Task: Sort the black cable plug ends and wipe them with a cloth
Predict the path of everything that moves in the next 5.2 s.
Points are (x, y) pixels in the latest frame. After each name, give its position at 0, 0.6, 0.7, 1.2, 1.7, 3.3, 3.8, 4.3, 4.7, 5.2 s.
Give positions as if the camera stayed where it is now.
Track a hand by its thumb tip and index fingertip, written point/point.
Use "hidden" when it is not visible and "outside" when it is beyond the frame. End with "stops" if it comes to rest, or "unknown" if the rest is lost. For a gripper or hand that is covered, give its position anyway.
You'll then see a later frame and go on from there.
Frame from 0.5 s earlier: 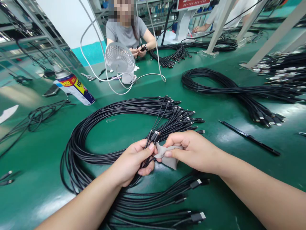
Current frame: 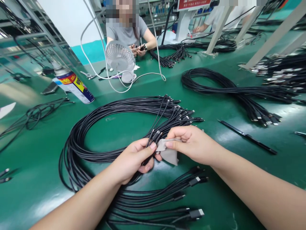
small grey cloth: (168, 151) (168, 150) (171, 145) (166, 153) (168, 156) (161, 152) (161, 152) (164, 158) (166, 160) (162, 157)
small bunch of black cables: (147, 151) (148, 151) (147, 151) (148, 152) (148, 150) (143, 155) (139, 151) (143, 152) (142, 151) (141, 156)
left hand: (159, 144)/(159, 153) (161, 145)/(159, 153) (160, 144)/(157, 154) (162, 147)/(159, 154) (163, 146)/(159, 157) (160, 150)/(159, 157) (167, 157)/(159, 150) (167, 156)/(151, 152) (165, 159)/(148, 151) (163, 165)/(150, 155)
right hand: (161, 147)/(169, 148) (166, 137)/(163, 142) (168, 132)/(166, 137) (159, 153)/(166, 151) (163, 148)/(166, 151) (155, 155)/(161, 154) (164, 147)/(168, 150) (160, 158)/(166, 155) (162, 156)/(167, 153) (164, 148)/(163, 153)

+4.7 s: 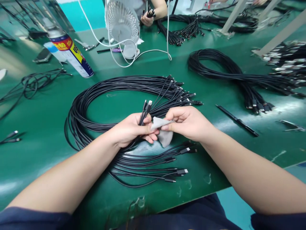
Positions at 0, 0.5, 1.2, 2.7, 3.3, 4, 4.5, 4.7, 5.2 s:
small grey cloth: (163, 130) (160, 126) (185, 100) (186, 105) (182, 111) (198, 99) (207, 91) stops
small bunch of black cables: (142, 123) (141, 126) (139, 124) (140, 123) (141, 124) (167, 157) hidden hidden hidden
large bunch of black cables: (103, 128) (103, 128) (103, 128) (103, 128) (103, 128) (103, 128) (103, 128) (134, 122) (138, 124)
left hand: (162, 130)/(147, 124) (160, 134)/(149, 127) (161, 129)/(143, 122) (160, 128)/(143, 123) (159, 130)/(144, 124) (177, 187)/(171, 143) (147, 147)/(147, 132) (146, 148)/(147, 135) (148, 149)/(147, 136)
right hand: (160, 128)/(165, 127) (162, 121)/(161, 126) (190, 89)/(190, 95) (180, 94)/(183, 101) (183, 95)/(185, 101) unknown

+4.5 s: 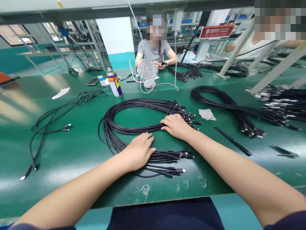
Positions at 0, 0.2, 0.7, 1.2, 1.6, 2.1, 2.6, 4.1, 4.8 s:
large bunch of black cables: (146, 129) (147, 128) (148, 128) (146, 131) (149, 130) (150, 129) (148, 129) (151, 134) (177, 130)
left hand: (155, 147)/(156, 138) (154, 148)/(156, 141) (155, 149)/(156, 142) (156, 150)/(156, 142) (157, 149)/(156, 144) (160, 150)/(156, 141) (159, 152)/(154, 139) (150, 142)/(155, 135) (167, 140)/(164, 136)
right hand: (161, 128)/(161, 123) (161, 125)/(160, 123) (169, 130)/(163, 125) (171, 134)/(172, 133) (167, 132)/(172, 132) (160, 136)/(165, 136) (164, 133)/(161, 131) (197, 125)/(184, 117) (173, 128)/(170, 131)

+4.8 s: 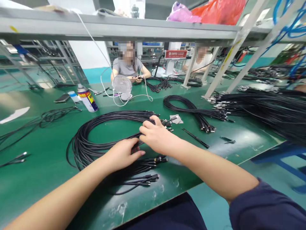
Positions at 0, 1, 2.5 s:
large bunch of black cables: (136, 141) (147, 129) (136, 123)
left hand: (141, 150)/(140, 147) (157, 137)/(146, 137) (147, 109)/(147, 124)
right hand: (147, 138)/(145, 140) (151, 116)/(150, 121) (143, 99)/(138, 98)

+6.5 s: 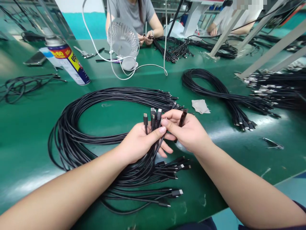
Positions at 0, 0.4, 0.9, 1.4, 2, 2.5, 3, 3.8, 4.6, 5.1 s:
left hand: (174, 128)/(174, 136) (174, 136)/(176, 140) (168, 127)/(168, 132) (168, 130)/(168, 129) (168, 131)/(169, 133) (168, 131)/(168, 133) (168, 131)/(168, 133) (168, 130)/(167, 130) (170, 133)/(168, 140) (170, 132)/(168, 135)
right hand: (159, 121)/(161, 122) (162, 116)/(162, 123) (178, 106)/(167, 110) (177, 119)/(168, 117) (174, 126)/(167, 122) (173, 127)/(166, 123) (174, 125)/(166, 121) (176, 126)/(168, 119) (170, 122)/(169, 128) (173, 121)/(170, 127)

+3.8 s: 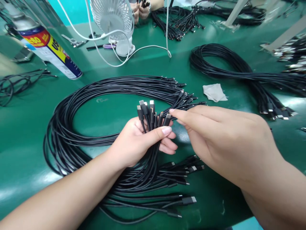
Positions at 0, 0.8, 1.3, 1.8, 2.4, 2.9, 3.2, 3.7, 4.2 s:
slim black utility knife: hidden (196, 118) (199, 117) (193, 113) (198, 120) (190, 112) (176, 124) (175, 125) hidden
left hand: (175, 129)/(174, 128) (178, 133)/(175, 140) (178, 131)/(176, 134) (179, 131)/(175, 133) (181, 137)/(179, 136) (176, 128)/(177, 130) (177, 129)/(178, 136) (177, 129)/(177, 138) (178, 129)/(173, 133)
right hand: (187, 122)/(174, 114) (178, 118)/(176, 126) (182, 116)/(178, 124) (172, 116)/(170, 115) (173, 124)/(177, 129) (189, 114)/(180, 114) (185, 128)/(173, 126) (183, 128)/(173, 123) (188, 127)/(173, 119)

